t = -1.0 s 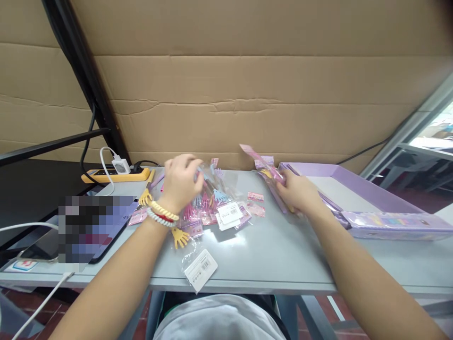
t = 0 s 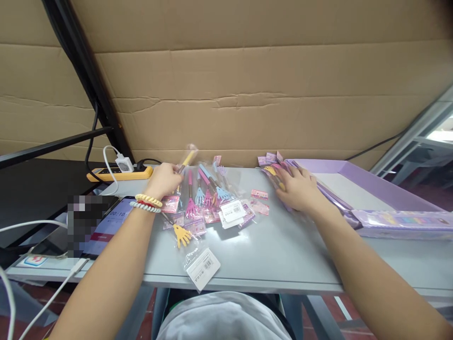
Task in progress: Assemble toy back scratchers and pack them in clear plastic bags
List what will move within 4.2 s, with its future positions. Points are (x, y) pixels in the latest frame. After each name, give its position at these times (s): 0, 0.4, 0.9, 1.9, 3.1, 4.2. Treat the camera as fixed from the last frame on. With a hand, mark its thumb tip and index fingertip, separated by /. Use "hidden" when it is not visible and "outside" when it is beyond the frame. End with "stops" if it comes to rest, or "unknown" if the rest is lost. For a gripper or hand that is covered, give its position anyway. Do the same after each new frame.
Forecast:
bagged yellow back scratcher: (180, 169) (229, 194) (297, 156) hidden hidden hidden
bagged blue back scratcher: (181, 185) (181, 185) (180, 188) (239, 188) (297, 178) hidden
bagged yellow back scratcher: (150, 186) (150, 186) (150, 186) (150, 186) (154, 179) (244, 163)
left hand: (181, 178)/(181, 178) (221, 195)/(226, 191) (181, 180)/(177, 179) (221, 187)/(232, 184) (166, 181)/(155, 179) (217, 180)/(223, 169)
right hand: (275, 185)/(274, 168) (257, 194)/(250, 187) (297, 174)/(306, 173) (262, 192)/(252, 171) (281, 183)/(291, 176) (271, 180)/(262, 167)

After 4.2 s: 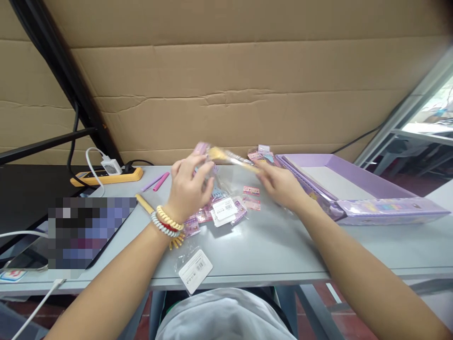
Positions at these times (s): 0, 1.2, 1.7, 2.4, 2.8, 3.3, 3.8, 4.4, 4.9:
bagged yellow back scratcher: (234, 160) (282, 168) hidden hidden hidden hidden hidden hidden hidden
bagged yellow back scratcher: (155, 216) (167, 221) (172, 206) (213, 232) (243, 206) (239, 208) (225, 217) (287, 159) (284, 167)
left hand: (208, 178)/(213, 167) (174, 201)/(171, 201) (178, 193)/(173, 191) (228, 214)/(221, 211) (248, 230)/(238, 205) (240, 225)/(241, 199) (235, 204)/(240, 201) (189, 164)/(187, 164) (186, 175)/(183, 174)
right hand: (261, 175)/(253, 163) (263, 180)/(264, 175) (258, 184)/(258, 176) (251, 186)/(244, 186) (268, 166)/(263, 167) (274, 160)/(270, 164) (254, 187)/(252, 188) (290, 170)/(297, 174) (277, 171)/(280, 166)

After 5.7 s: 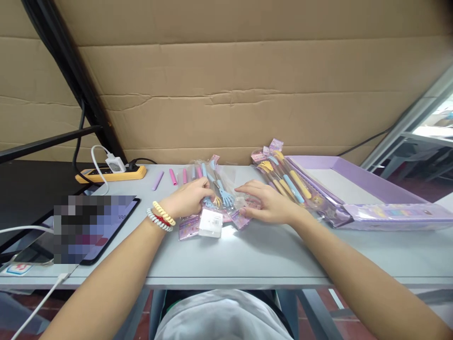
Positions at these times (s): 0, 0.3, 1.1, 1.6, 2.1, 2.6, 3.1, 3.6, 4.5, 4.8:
bagged pink back scratcher: (205, 195) (200, 181) (220, 172) (292, 166) (292, 168) (293, 168) (297, 171) (298, 173) hidden hidden
left hand: (200, 202)/(214, 203) (203, 179)/(205, 179) (207, 163)/(202, 171) (214, 173)/(209, 174) (218, 182)/(214, 179) (213, 182)/(211, 182) (217, 186)/(214, 187) (212, 183)/(210, 184) (162, 175)/(163, 170) (187, 185)/(178, 192)
right hand: (241, 212)/(234, 193) (245, 202)/(240, 186) (244, 199)/(234, 177) (290, 177)/(293, 170) (291, 179)/(292, 179) (285, 175)/(293, 174) (281, 176)/(288, 172) (280, 176)/(290, 180) (253, 191)/(251, 185) (252, 194)/(249, 187)

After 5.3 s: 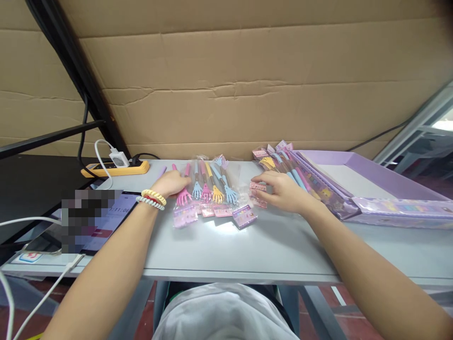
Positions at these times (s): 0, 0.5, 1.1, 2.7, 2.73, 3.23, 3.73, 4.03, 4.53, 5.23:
bagged pink back scratcher: (185, 183) (224, 214) (299, 144) hidden hidden hidden hidden hidden hidden hidden
pair of bagged blue and pink back scratchers: (200, 180) (200, 180) (200, 180) (189, 176) (188, 173) (225, 210) (249, 162) (299, 158) (297, 167) (296, 170)
left hand: (190, 182)/(183, 189) (234, 216)/(221, 215) (189, 165)/(189, 168) (192, 180)/(189, 180) (190, 178)/(188, 178) (227, 213)/(230, 209) (203, 163)/(207, 176) (191, 161)/(189, 163) (203, 174)/(201, 175) (221, 190)/(224, 183)
right hand: (255, 190)/(251, 184) (250, 201)/(244, 195) (305, 163)/(305, 168) (263, 186)/(263, 172) (263, 186)/(263, 172) (257, 188)/(242, 169) (277, 175)/(280, 176) (301, 168)/(314, 170) (286, 175)/(302, 171) (263, 184)/(263, 163)

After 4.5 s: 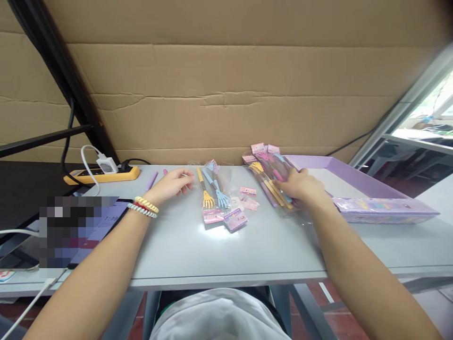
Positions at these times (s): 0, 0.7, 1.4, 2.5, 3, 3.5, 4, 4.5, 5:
bagged yellow back scratcher: (204, 188) (205, 188) (191, 186) (288, 152) (290, 169) (287, 170) (287, 170) (287, 170) hidden
bagged blue back scratcher: (216, 188) (216, 188) (216, 188) (216, 188) (217, 190) (201, 191) (196, 193) (218, 212) (259, 185)
left hand: (195, 179)/(193, 180) (213, 194)/(216, 187) (196, 193)/(186, 199) (200, 176)/(195, 164) (217, 195)/(217, 180) (219, 199)/(220, 192) (204, 197)/(190, 203) (225, 217)/(218, 208) (206, 182)/(202, 184)
right hand: (273, 178)/(288, 174) (253, 188)/(252, 167) (236, 209)/(230, 193) (291, 164)/(295, 182) (280, 175)/(286, 176) (244, 202)/(235, 188) (246, 201)/(238, 190) (250, 193)/(239, 182) unknown

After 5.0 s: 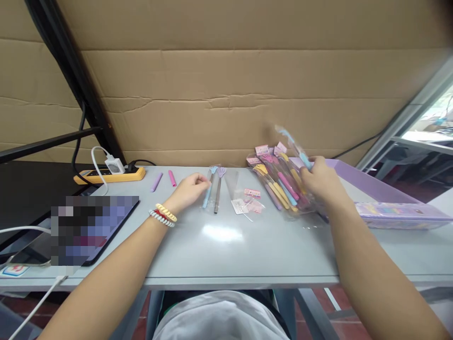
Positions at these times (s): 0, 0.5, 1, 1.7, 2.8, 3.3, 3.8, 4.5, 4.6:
bagged blue back scratcher: (261, 188) (288, 170) hidden hidden hidden hidden hidden hidden hidden
bagged blue back scratcher: (210, 186) (210, 186) (210, 183) (234, 172) (263, 174) (250, 177) (263, 171) (252, 176) (257, 183)
left hand: (210, 183)/(207, 185) (215, 195)/(209, 192) (210, 198)/(200, 201) (215, 198)/(211, 204) (236, 209)/(232, 207) (240, 219)/(254, 195) (235, 216)/(248, 200) (254, 221)/(251, 200) (250, 223)/(248, 202)

